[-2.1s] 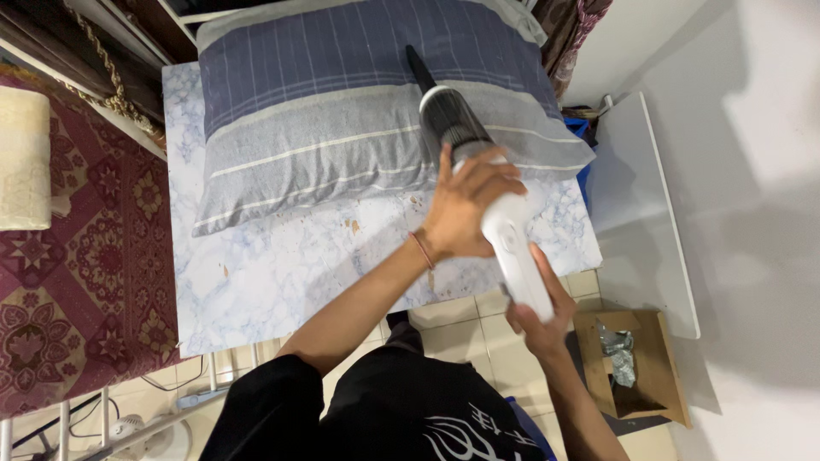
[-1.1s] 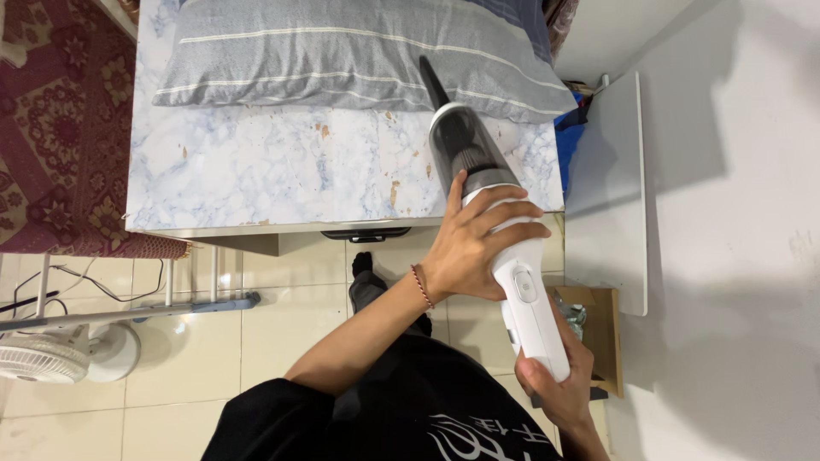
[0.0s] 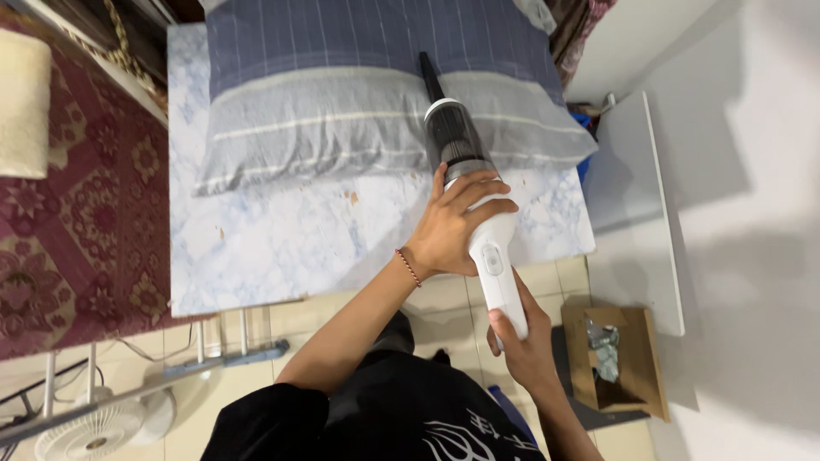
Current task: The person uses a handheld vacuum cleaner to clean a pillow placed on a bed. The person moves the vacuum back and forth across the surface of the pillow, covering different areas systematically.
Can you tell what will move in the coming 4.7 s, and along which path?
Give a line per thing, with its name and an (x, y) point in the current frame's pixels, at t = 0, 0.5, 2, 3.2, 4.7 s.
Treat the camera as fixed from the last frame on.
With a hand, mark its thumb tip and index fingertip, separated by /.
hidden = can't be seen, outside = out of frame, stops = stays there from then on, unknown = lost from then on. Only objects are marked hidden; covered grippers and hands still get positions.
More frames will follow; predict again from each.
white handheld vacuum cleaner: (477, 199) (509, 309) (453, 297) (427, 254) (394, 227)
left hand: (494, 260)/(510, 212) (534, 377)/(549, 326) (484, 363)/(489, 313) (449, 313)/(459, 262) (419, 278)/(424, 225)
right hand: (493, 313)/(500, 266) (543, 438)/(544, 377) (480, 419)/(488, 366) (445, 364)/(458, 314) (421, 330)/(432, 281)

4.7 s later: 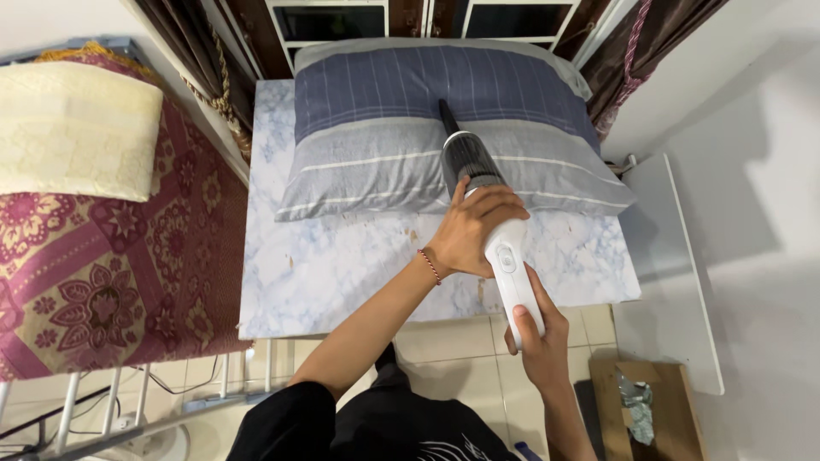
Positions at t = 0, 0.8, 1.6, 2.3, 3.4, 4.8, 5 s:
white handheld vacuum cleaner: (493, 219) (532, 314) (484, 268) (438, 217) (309, 198) (297, 276) (303, 284)
left hand: (511, 267)/(523, 218) (558, 374)/(570, 322) (506, 324)/(519, 270) (456, 275)/(468, 230) (341, 246)/(332, 200) (327, 322)/(316, 283) (336, 335)/(325, 293)
right hand: (519, 309)/(524, 269) (559, 436)/(564, 379) (514, 389)/(527, 331) (445, 322)/(459, 274) (330, 299)/(341, 246) (319, 380)/(336, 322) (333, 402)/(350, 336)

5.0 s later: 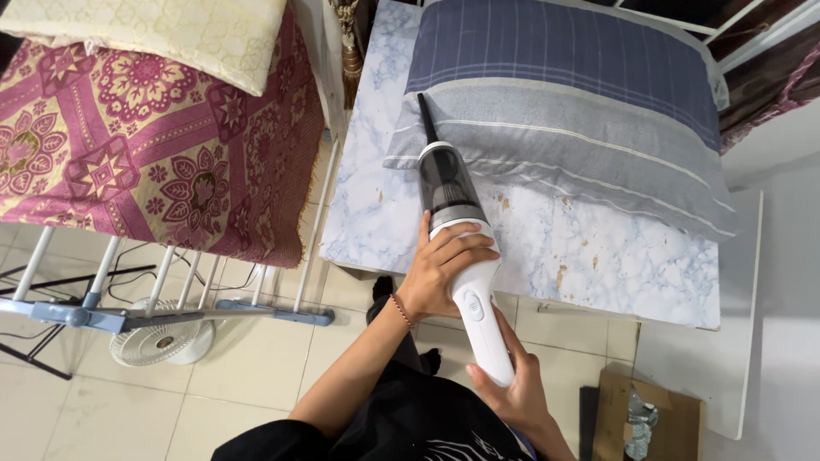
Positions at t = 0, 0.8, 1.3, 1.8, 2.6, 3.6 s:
white handheld vacuum cleaner: (461, 242) (458, 85) (459, 139) (472, 266) (459, 131) (492, 204)
left hand: (485, 302)/(494, 259) (467, 134)/(480, 87) (472, 193)/(484, 146) (492, 324)/(506, 283) (475, 179)/(482, 134) (511, 263)/(523, 218)
right hand: (471, 365)/(493, 306) (451, 179)/(479, 132) (452, 238)/(479, 189) (479, 391)/(504, 329) (456, 237)/(482, 187) (494, 320)/(522, 267)

